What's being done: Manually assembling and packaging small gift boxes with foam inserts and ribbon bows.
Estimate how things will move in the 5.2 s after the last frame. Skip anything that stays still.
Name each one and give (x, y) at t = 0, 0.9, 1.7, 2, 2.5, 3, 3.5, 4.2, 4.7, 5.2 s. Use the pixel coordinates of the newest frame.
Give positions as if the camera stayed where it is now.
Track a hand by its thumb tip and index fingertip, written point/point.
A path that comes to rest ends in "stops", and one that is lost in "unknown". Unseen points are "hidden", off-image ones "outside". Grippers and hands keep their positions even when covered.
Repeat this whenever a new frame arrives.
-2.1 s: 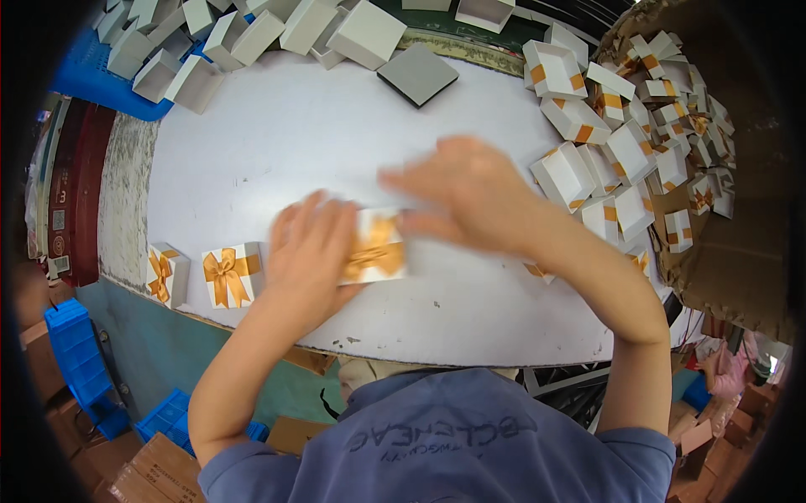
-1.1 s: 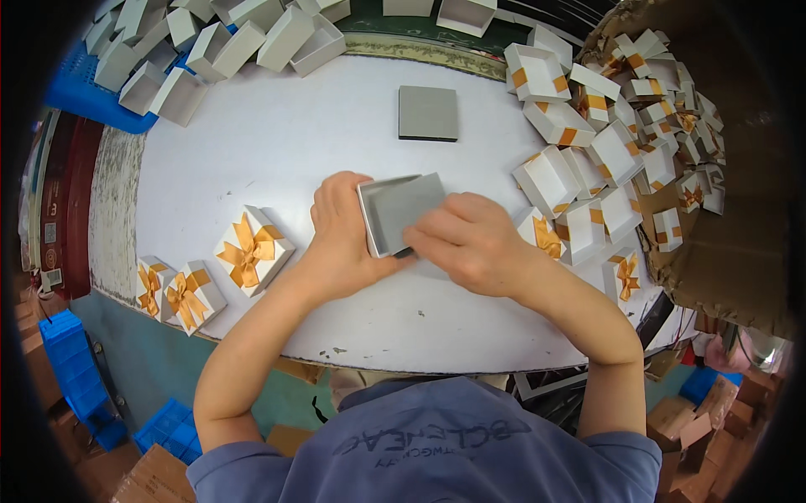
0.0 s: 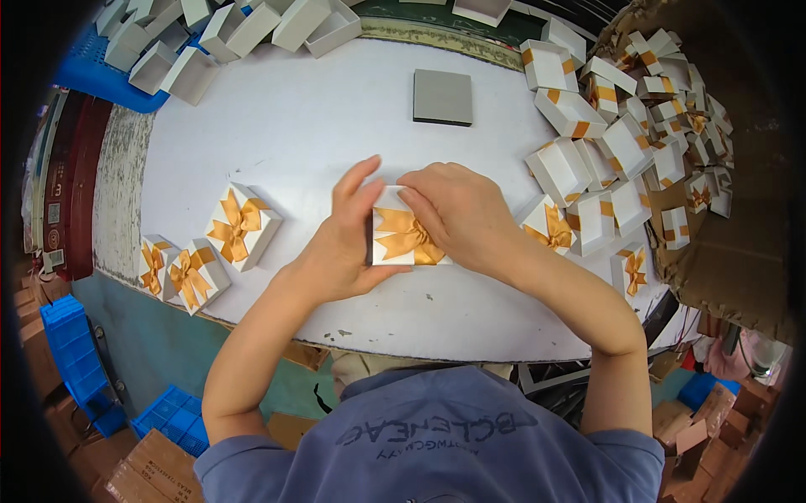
white box lid with gold bow: (411, 229) (262, 222) (262, 222) (262, 222) (262, 222) (246, 196) (176, 223) stops
white box base: (332, 29) (335, 39) (419, 212) (432, 218) hidden hidden hidden hidden hidden hidden
gray foam insert: (442, 97) (452, 162) (419, 212) hidden hidden hidden hidden hidden hidden hidden
white box lid with gold bow: hidden hidden (479, 131) (424, 209) (423, 224) (301, 197) (199, 311) stops
white box base: hidden hidden hidden hidden hidden hidden hidden (277, 13) (368, 245) (391, 277)
gray foam insert: hidden hidden hidden hidden hidden hidden outside (400, 59) (409, 161) (423, 131)
left hand: (407, 267)/(384, 186) (330, 70)/(317, 68) (405, 256)/(416, 188) (409, 239)/(415, 149) (406, 260)/(405, 166) (304, 239)/(266, 175) (222, 290)/(147, 248) (287, 19)/(276, 30) (341, 286)/(330, 284) (394, 307)/(385, 248)
right hand: (409, 199)/(405, 185) (459, 201)/(452, 170) (512, 98)/(502, 99) (437, 207)/(438, 161) (430, 269)/(426, 176) (465, 22)/outside outside (436, 76)/(410, 47) (445, 182)/(416, 152) (451, 152)/(439, 116)

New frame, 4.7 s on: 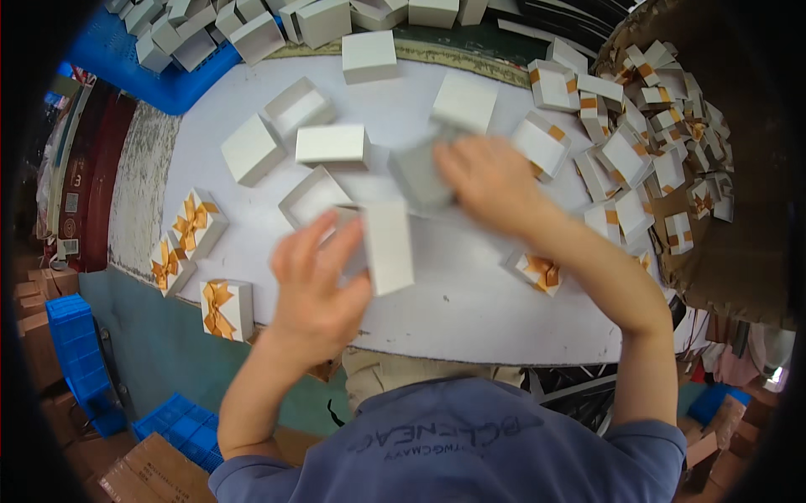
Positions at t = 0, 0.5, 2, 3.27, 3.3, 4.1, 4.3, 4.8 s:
white box base: (388, 246) (409, 280) (426, 305) hidden hidden hidden hidden hidden
gray foam insert: (426, 172) (439, 144) hidden hidden hidden hidden hidden hidden
white box lid with gold bow: (539, 269) (539, 269) (429, 302) (252, 321) stops
white box base: (315, 201) (315, 201) (315, 201) (374, 274) (377, 273) (435, 306) (430, 298) hidden
gray foam insert: hidden hidden (438, 158) (374, 277) (376, 276) (409, 295) (419, 301) hidden
white box lid with gold bow: (539, 143) (539, 143) (539, 143) (548, 150) (555, 162) (444, 311) (463, 277) (403, 304)
left hand: (361, 285)/(351, 282) (410, 310)/(404, 251) (430, 326)/(401, 254) (379, 316)/(392, 277) (378, 317)/(391, 278) (426, 315)/(436, 258) (431, 324)/(409, 255) (391, 334)/(386, 274)
right hand: (459, 192)/(433, 163) (464, 164)/(454, 129) (443, 336)/(412, 301) (546, 206)/(544, 194) (557, 203)/(556, 190) (453, 336)/(451, 276) (462, 319)/(460, 260) (451, 328)/(430, 284)

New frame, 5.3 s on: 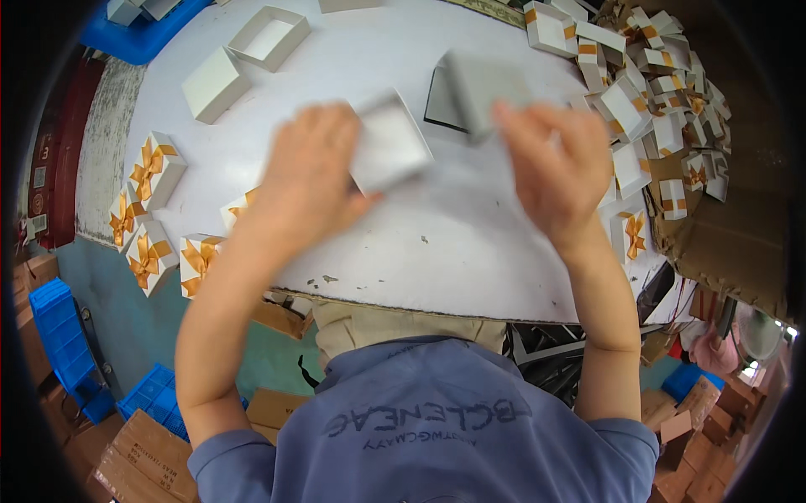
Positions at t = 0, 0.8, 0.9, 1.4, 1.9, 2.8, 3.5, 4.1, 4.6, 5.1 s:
white box base: (385, 142) (409, 215) (428, 224) hidden hidden hidden hidden hidden hidden hidden
gray foam insert: (489, 94) (408, 214) (427, 223) hidden hidden hidden hidden hidden hidden hidden
white box lid with gold bow: hidden (539, 182) (503, 180) (420, 223) (215, 223) (215, 223) (215, 223) hidden hidden hidden
white box base: (215, 84) (215, 84) (215, 84) (215, 84) (212, 84) (388, 176) hidden hidden hidden hidden
gray foam insert: (443, 98) (443, 98) (443, 98) (443, 98) (447, 104) (392, 173) hidden hidden hidden hidden
white box lid with gold bow: hidden hidden hidden hidden (594, 118) (595, 116) (413, 192) (159, 226) stops
white box base: hidden hidden hidden hidden hidden hidden hidden outside outside (400, 11)
gray foam insert: hidden hidden hidden hidden hidden hidden hidden outside (455, 0) outside
left hand: (360, 185)/(357, 126) (383, 255)/(416, 214) (393, 258)/(425, 208) (398, 245)/(433, 177) (244, 141)/(205, 59) (375, 221)/(406, 190) (398, 230)/(408, 145) (307, 123)/(298, 38) outside (390, 128)/(380, 118)
right hand: (511, 140)/(507, 128) (573, 155)/(559, 139) (533, 141)/(508, 133) (441, 221)/(442, 171) (453, 143)/(445, 104) (569, 151)/(577, 132) (427, 184)/(425, 129) outside (474, 39)/outside (482, 15)/outside

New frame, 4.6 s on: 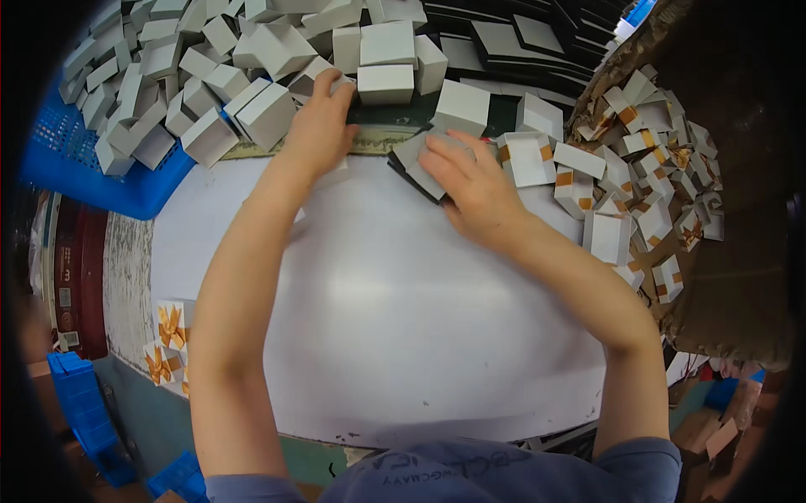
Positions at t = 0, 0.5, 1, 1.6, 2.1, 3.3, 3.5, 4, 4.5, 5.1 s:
white box base: (320, 83) (369, 244) (407, 321) (437, 365) (428, 380) hidden hidden hidden hidden hidden
gray foam insert: (426, 158) (426, 154) (431, 297) (434, 348) (427, 363) hidden hidden hidden hidden hidden
white box lid with gold bow: (526, 158) (526, 158) (526, 158) (526, 158) (450, 332) (262, 446) stops
white box base: (315, 185) (315, 185) (315, 185) (315, 185) (315, 185) (451, 384) (444, 378) (424, 370) hidden hidden
gray foam insert: hidden hidden (431, 171) (431, 171) (431, 171) (473, 185) (464, 365) (422, 360) hidden hidden
white box lid with gold bow: hidden hidden hidden hidden (562, 226) (562, 226) (562, 226) (550, 248) (447, 385) (222, 363)
gray foam insert: hidden hidden hidden hidden hidden (439, 189) (439, 189) (439, 189) (439, 189) (430, 171)
left hand: (353, 122)/(349, 87) (385, 320)/(374, 320) (434, 348)/(397, 287) (441, 378)/(450, 335) (427, 381)/(410, 336) (455, 399)/(422, 337) (449, 383)/(416, 323) (417, 392)/(438, 363) (444, 388)/(458, 338) (254, 281)/(239, 254)
right hand: (451, 194)/(422, 158) (454, 175)/(428, 147) (467, 321)/(443, 320) (458, 369)/(451, 358) (487, 274)/(480, 265) (496, 190)/(496, 169) (494, 388)/(476, 377) (550, 235)/(551, 222) (460, 349)/(453, 325) (448, 192)/(435, 169)

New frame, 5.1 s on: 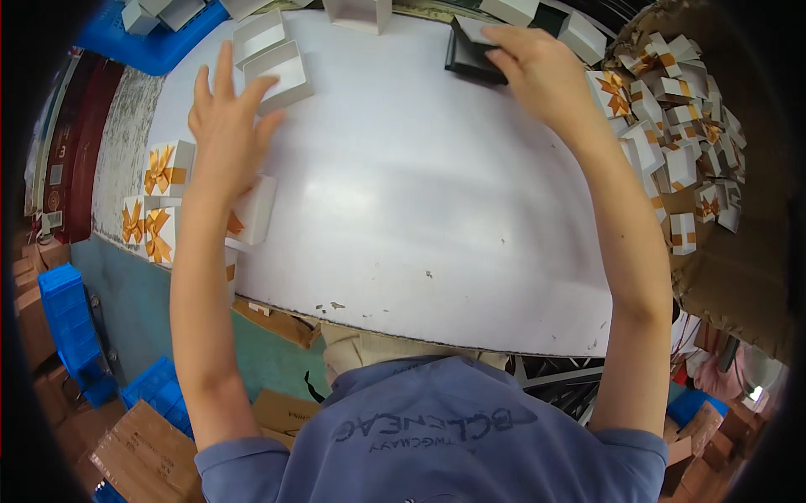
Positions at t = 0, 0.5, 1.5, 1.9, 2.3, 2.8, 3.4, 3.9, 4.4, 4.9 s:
white box base: (278, 75) (428, 203) hidden hidden hidden hidden hidden hidden hidden hidden
gray foam insert: (484, 36) (426, 203) hidden hidden hidden hidden hidden hidden hidden hidden
white box lid with gold bow: (637, 156) (637, 156) (393, 195) (291, 175) stops
white box base: (358, 13) (358, 13) (358, 13) (356, 19) (456, 194) (464, 198) hidden hidden hidden hidden
gray foam insert: hidden (479, 60) (479, 60) (468, 59) (449, 196) (464, 199) hidden hidden hidden hidden
white box lid with gold bow: (609, 93) (609, 93) (609, 93) (609, 93) (609, 93) (528, 142) (495, 200) (481, 176) (466, 197) (285, 176)
left hand: (274, 111)/(268, 78) (420, 256)/(449, 212) (366, 238)/(364, 167) (345, 52)/(341, 1) (448, 238)/(451, 143) (451, 235)/(475, 179) (457, 232)/(495, 161) (462, 226)/(479, 145) (436, 229)/(456, 161) (253, 72)/(249, 55)
right hand: (497, 61)/(488, 39) (505, 216)/(508, 192) (467, 157)/(475, 116) (467, 80)/(463, 61) (456, 236)/(441, 228) (513, 199)/(534, 126) (479, 241)/(495, 182) (454, 263)/(475, 177) (469, 233)/(466, 155) (465, 99)/(459, 83)

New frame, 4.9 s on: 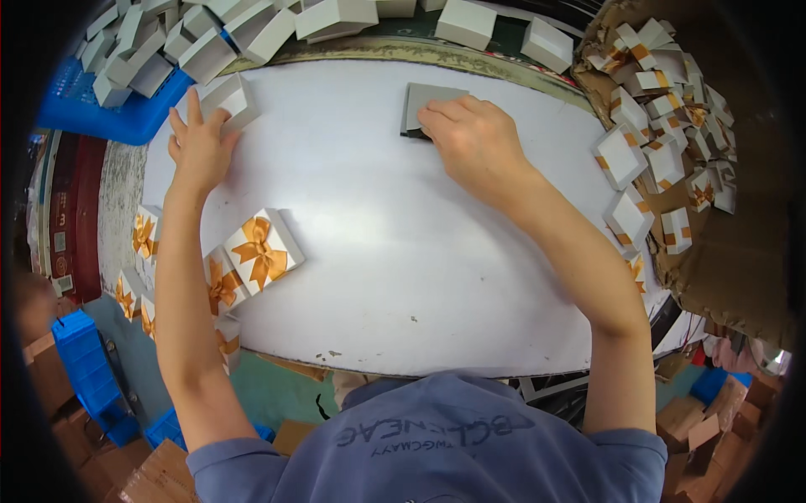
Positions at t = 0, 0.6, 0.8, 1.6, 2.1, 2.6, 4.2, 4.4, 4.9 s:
white box base: (228, 106) (420, 244) (413, 239) hidden hidden hidden hidden hidden hidden
gray foam insert: (435, 108) (412, 241) (408, 240) hidden hidden hidden hidden hidden hidden
white box lid with gold bow: (620, 156) (620, 156) (625, 162) (453, 262) (450, 245) (446, 252) (297, 238) stops
white box base: hidden hidden hidden (351, 18) (351, 18) (351, 18) (481, 210) (489, 277) (469, 273)
gray foam insert: hidden (450, 133) (450, 133) (450, 133) (450, 133) (450, 133) (584, 238) (516, 285) (485, 283)
white box lid with gold bow: (628, 216) (628, 216) (628, 216) (628, 216) (628, 216) (628, 216) (628, 216) (628, 216) (573, 230)
left hand: (228, 133)/(222, 117) (407, 284)/(441, 250) (394, 282)/(427, 248) (440, 289)/(465, 219) (437, 288)/(415, 178) (429, 291)/(443, 212) (462, 236)/(462, 158) (467, 301)/(484, 226) (445, 305)/(481, 263)
right hand: (435, 136)/(427, 120) (512, 234)/(505, 216) (604, 196)/(610, 175) (455, 256)/(461, 200) (452, 291)/(438, 223) (452, 288)/(436, 241) (535, 266)/(542, 246) (494, 312)/(494, 306) (600, 218)/(594, 200)

